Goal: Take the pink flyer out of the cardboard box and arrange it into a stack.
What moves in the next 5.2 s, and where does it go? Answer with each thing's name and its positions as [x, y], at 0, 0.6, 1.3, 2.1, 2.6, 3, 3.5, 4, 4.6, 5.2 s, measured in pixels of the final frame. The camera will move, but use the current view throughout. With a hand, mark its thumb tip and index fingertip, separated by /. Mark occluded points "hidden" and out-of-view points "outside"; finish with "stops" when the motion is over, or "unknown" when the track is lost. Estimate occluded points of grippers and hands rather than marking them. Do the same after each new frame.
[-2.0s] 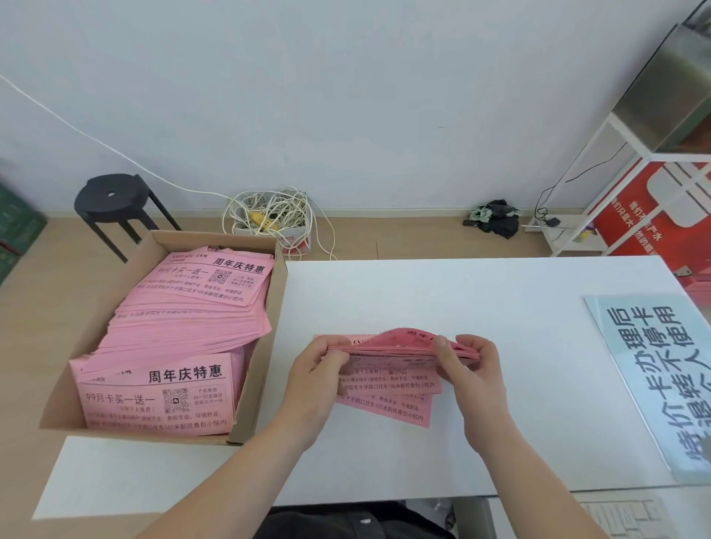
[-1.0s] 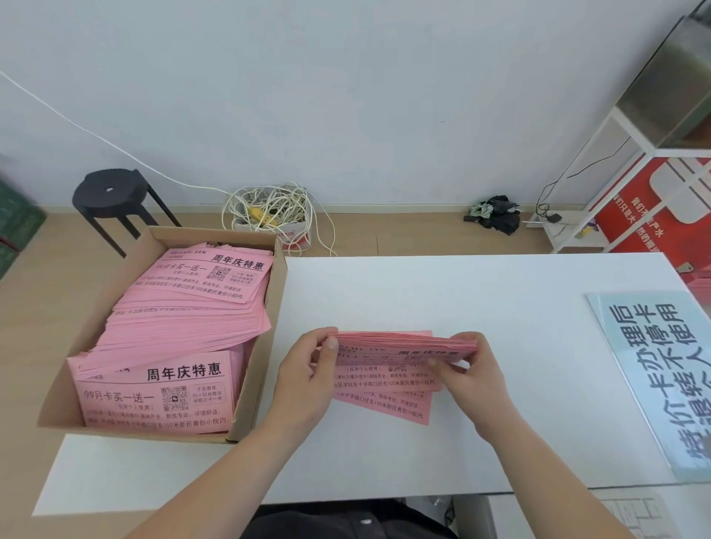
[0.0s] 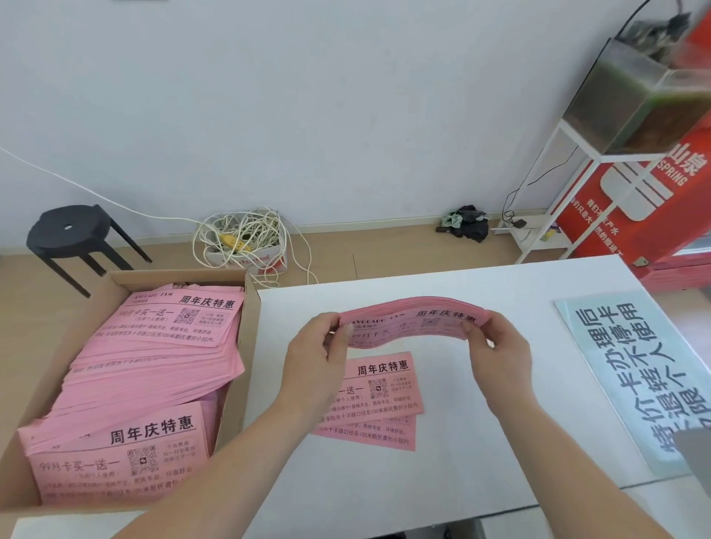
bundle of pink flyers: [411, 320] [429, 306] [510, 284] stops
thin bundle of pink flyers: [369, 398] [369, 398] [369, 398] [369, 398] [369, 398] [364, 406] [365, 395] [364, 394] [370, 389] [362, 383]
left hand: [346, 325]/[352, 322] [373, 305]/[378, 302] [470, 282]/[473, 286] [481, 301]/[472, 288] [469, 311]/[461, 290] [357, 364]/[353, 345] [302, 411]/[292, 386] [321, 445]/[319, 414] [301, 400]/[314, 396] [281, 397]/[293, 395]
right hand: [471, 327]/[462, 315] [483, 324]/[476, 314] [563, 282]/[557, 267] [525, 301]/[542, 273] [526, 295]/[544, 260] [372, 362]/[375, 345] [361, 402]/[363, 386] [359, 386]/[355, 387] [331, 417]/[357, 382] [364, 386]/[376, 404]

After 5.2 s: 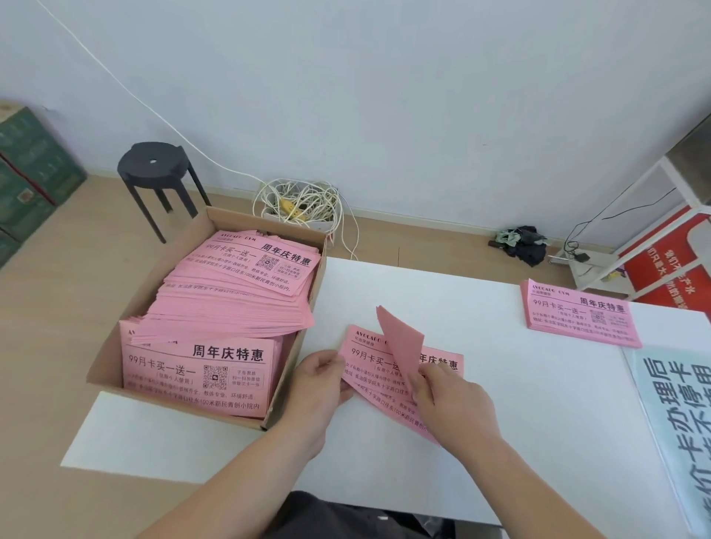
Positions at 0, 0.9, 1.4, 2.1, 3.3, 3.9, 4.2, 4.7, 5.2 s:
thin bundle of pink flyers: [402, 369] [440, 359] [428, 377] [485, 325] [576, 309] [572, 311] [563, 313] stops
left hand: [337, 359]/[348, 360] [376, 351]/[378, 346] [375, 376]/[383, 352] [426, 311]/[439, 301] [547, 311]/[536, 289] [552, 326]/[550, 279] [547, 330]/[562, 277] [559, 325]/[555, 270] [445, 276]/[450, 233]
right hand: [417, 371]/[422, 390] [495, 377]/[488, 361] [479, 405]/[473, 376] [558, 344]/[538, 327] [596, 320]/[626, 299] [588, 340]/[611, 282] [579, 340]/[579, 273] [576, 330]/[578, 272] [432, 259]/[437, 252]

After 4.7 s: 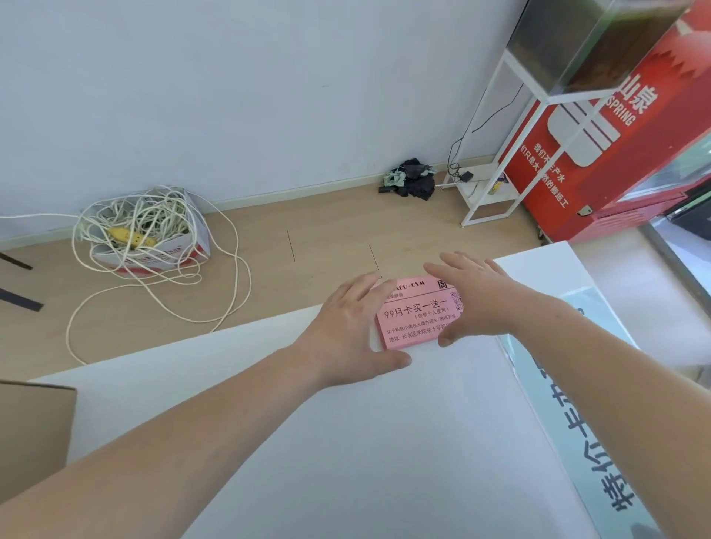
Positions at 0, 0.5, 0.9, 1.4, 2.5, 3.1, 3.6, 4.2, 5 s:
bundle of pink flyers: outside outside outside outside outside outside outside [256, 481] [236, 467]
left hand: [408, 356]/[392, 274] [150, 444]/[141, 354] outside outside outside outside outside outside outside/[120, 482]
right hand: [436, 341]/[424, 257] [154, 388]/[183, 350] outside outside outside outside outside outside [238, 528]/[265, 468]

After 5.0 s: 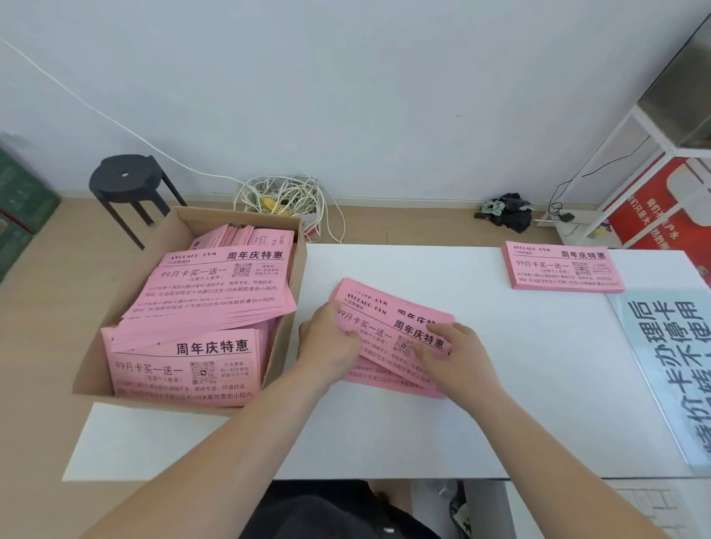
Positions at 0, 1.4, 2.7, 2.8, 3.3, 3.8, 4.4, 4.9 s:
bundle of pink flyers: [393, 331] [388, 328] [401, 327] [409, 322] [408, 322] [410, 332] [410, 323] [410, 311]
left hand: [351, 332]/[344, 300] [351, 339]/[356, 323] [333, 313]/[342, 303] [339, 305]/[347, 292] [349, 329]/[358, 310] [355, 332]/[362, 311] [362, 298]/[366, 307] [347, 319]/[363, 297]
right hand: [416, 342]/[428, 322] [394, 347]/[423, 308] [444, 346]/[456, 321] [459, 333]/[461, 316] [459, 342]/[457, 326] [446, 344]/[464, 313] [452, 307]/[455, 315] [465, 330]/[460, 312]

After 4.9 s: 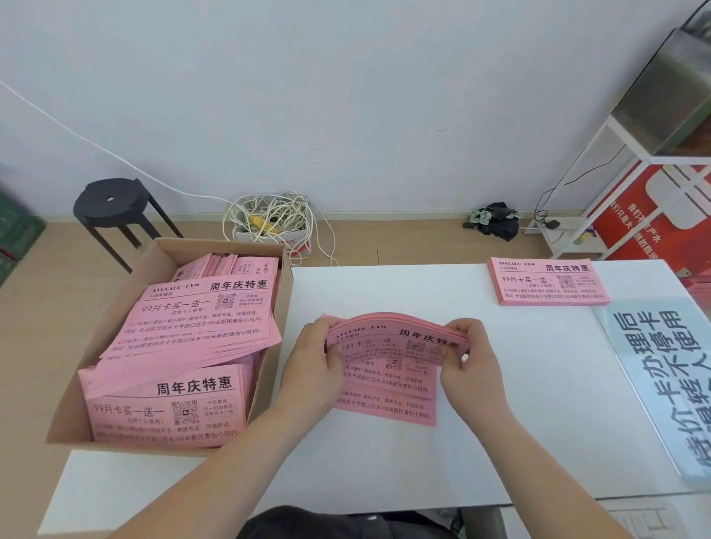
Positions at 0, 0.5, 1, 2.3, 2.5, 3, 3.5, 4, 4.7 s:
bundle of pink flyers: [397, 337] [406, 331] [458, 296] [543, 278] [544, 277] [537, 282] [545, 278] stops
thin bundle of pink flyers: [386, 392] [386, 392] [386, 392] [386, 392] [386, 392] [386, 392] [386, 392] [379, 353] [369, 369]
left hand: [334, 346]/[349, 324] [336, 339]/[351, 331] [397, 291]/[411, 289] [519, 301]/[508, 269] [518, 302]/[508, 269] [518, 312]/[525, 249] [526, 304]/[514, 237] [346, 368]/[326, 329] [375, 433]/[381, 391]
right hand: [452, 353]/[446, 335] [457, 348]/[455, 335] [523, 297]/[517, 279] [557, 306]/[578, 258] [559, 304]/[582, 260] [548, 312]/[537, 239] [540, 305]/[534, 233] [405, 348]/[418, 331] [413, 364]/[402, 377]

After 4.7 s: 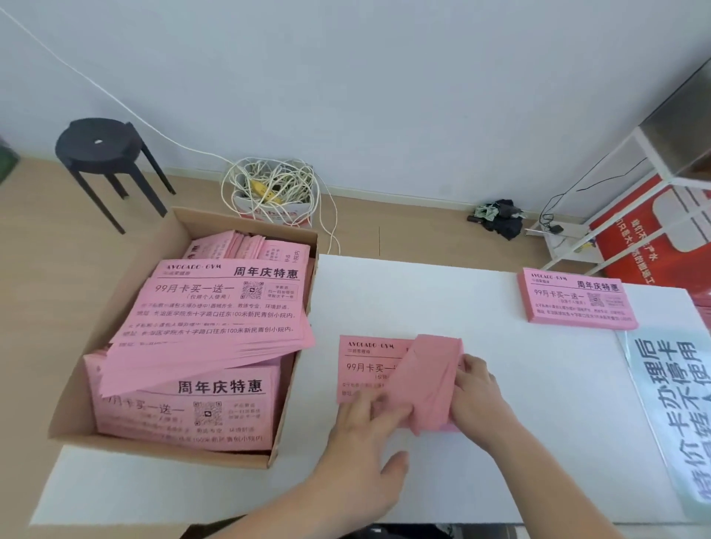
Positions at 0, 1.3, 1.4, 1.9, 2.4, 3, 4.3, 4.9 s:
thin bundle of pink flyers: [402, 380] [405, 380] [412, 377] [406, 380] [427, 366] [434, 371] [443, 344] [467, 333]
left hand: [408, 451]/[413, 404] [367, 361]/[352, 358] [372, 353]/[348, 357] [373, 364]/[360, 345] [367, 362]/[386, 346] [371, 377]/[385, 346] [375, 341]/[383, 340] [397, 317]/[401, 306]
right hand: [443, 377]/[430, 387] [427, 372]/[429, 355] [427, 373]/[430, 355] [427, 376]/[430, 354] [472, 386]/[477, 351] [497, 390]/[495, 372] [504, 369]/[494, 361] [537, 351]/[539, 328]

